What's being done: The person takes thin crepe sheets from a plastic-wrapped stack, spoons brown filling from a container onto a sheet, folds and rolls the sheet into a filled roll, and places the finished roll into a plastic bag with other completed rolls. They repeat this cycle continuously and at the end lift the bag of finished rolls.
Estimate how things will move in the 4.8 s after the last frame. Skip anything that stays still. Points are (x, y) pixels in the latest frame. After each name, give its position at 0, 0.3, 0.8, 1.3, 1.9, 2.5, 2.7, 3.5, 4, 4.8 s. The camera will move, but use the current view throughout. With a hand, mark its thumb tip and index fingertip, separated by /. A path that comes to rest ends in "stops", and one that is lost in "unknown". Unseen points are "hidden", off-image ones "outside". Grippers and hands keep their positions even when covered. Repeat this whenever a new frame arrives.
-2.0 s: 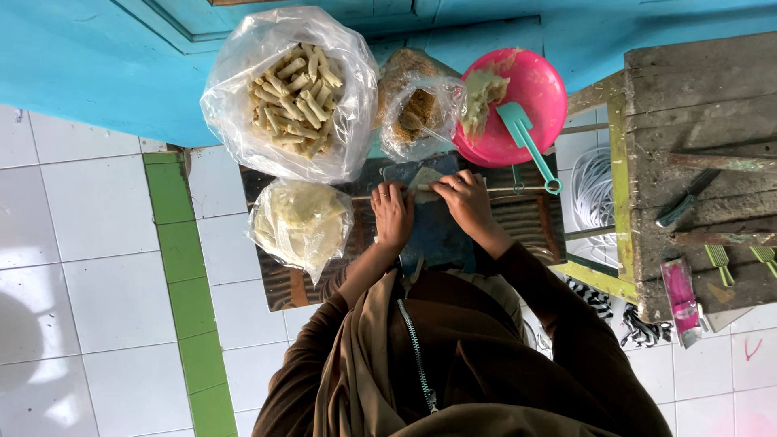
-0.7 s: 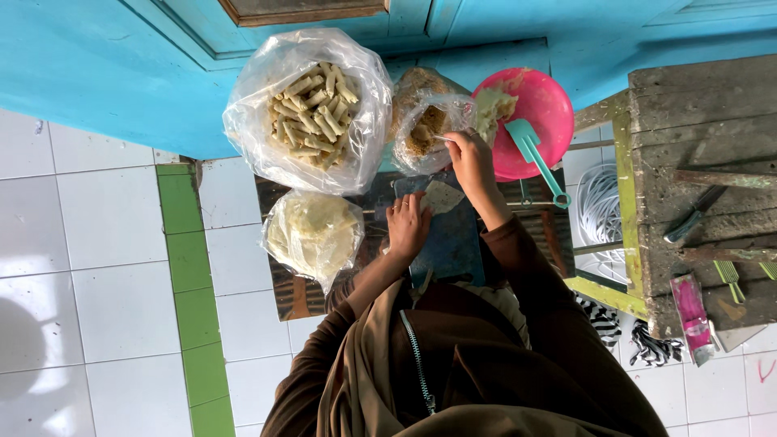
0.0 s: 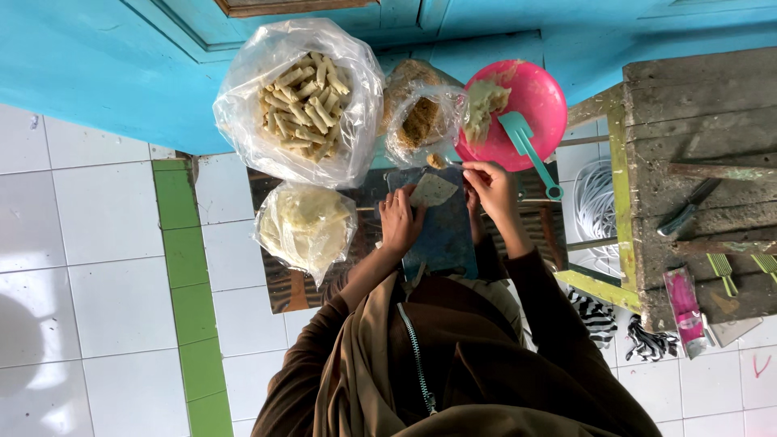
small metal spoon: (444, 163) (444, 192) (443, 191) (448, 178) (439, 136) stops
left hand: (429, 199)/(416, 179) (435, 198)/(413, 173) (436, 197)/(412, 172) (432, 191)/(410, 170) (424, 199)/(408, 176) (424, 207)/(426, 199) (421, 210)/(427, 198) (424, 206)/(424, 190) (421, 187)/(419, 186) (423, 198)/(427, 186)
right hand: (463, 169)/(462, 160) (457, 194)/(457, 185) (460, 193)/(459, 184) (462, 181)/(460, 172) (439, 162)/(452, 158) (436, 196)/(442, 175) (436, 200)/(441, 178) (431, 190)/(428, 174) (429, 197)/(430, 180) (428, 200)/(430, 188)

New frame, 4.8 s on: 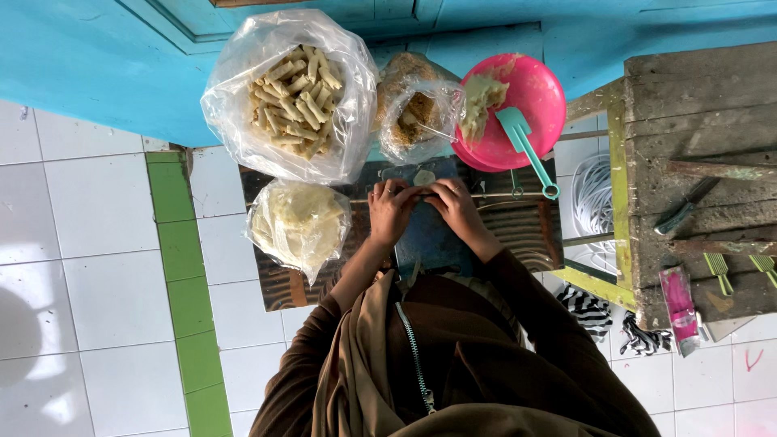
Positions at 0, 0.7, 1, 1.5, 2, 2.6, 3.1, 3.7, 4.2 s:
left hand: (419, 194)/(423, 182) (423, 187)/(419, 182) (422, 185)/(418, 181) (419, 178)/(416, 175) (418, 182)/(417, 178) (410, 180)/(401, 172) (422, 185)/(421, 171) (316, 123)/(276, 106) (253, 237)/(250, 233)
right hand: (424, 196)/(426, 184) (426, 191)/(425, 182) (429, 181)/(427, 177) (430, 182)/(428, 178) (426, 182)/(427, 179) (431, 184)/(427, 174) (431, 194)/(422, 186) (431, 200)/(429, 183) (397, 201)/(395, 194)

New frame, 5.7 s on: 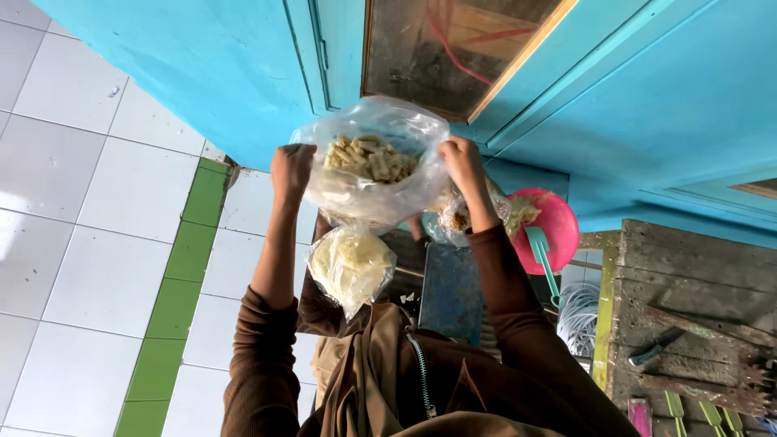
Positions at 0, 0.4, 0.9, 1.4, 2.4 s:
large clear plastic bag of rolls: (370, 163) (374, 173) (390, 186) (376, 150) (377, 145)
left hand: (315, 140)/(312, 156) (351, 160)/(339, 175) (339, 187)/(335, 201) (322, 129)/(319, 142) (311, 126)/(309, 149)
right hand: (433, 138)/(430, 148) (429, 160)/(428, 171) (439, 155)/(459, 169) (458, 146)/(457, 159) (455, 109)/(456, 124)

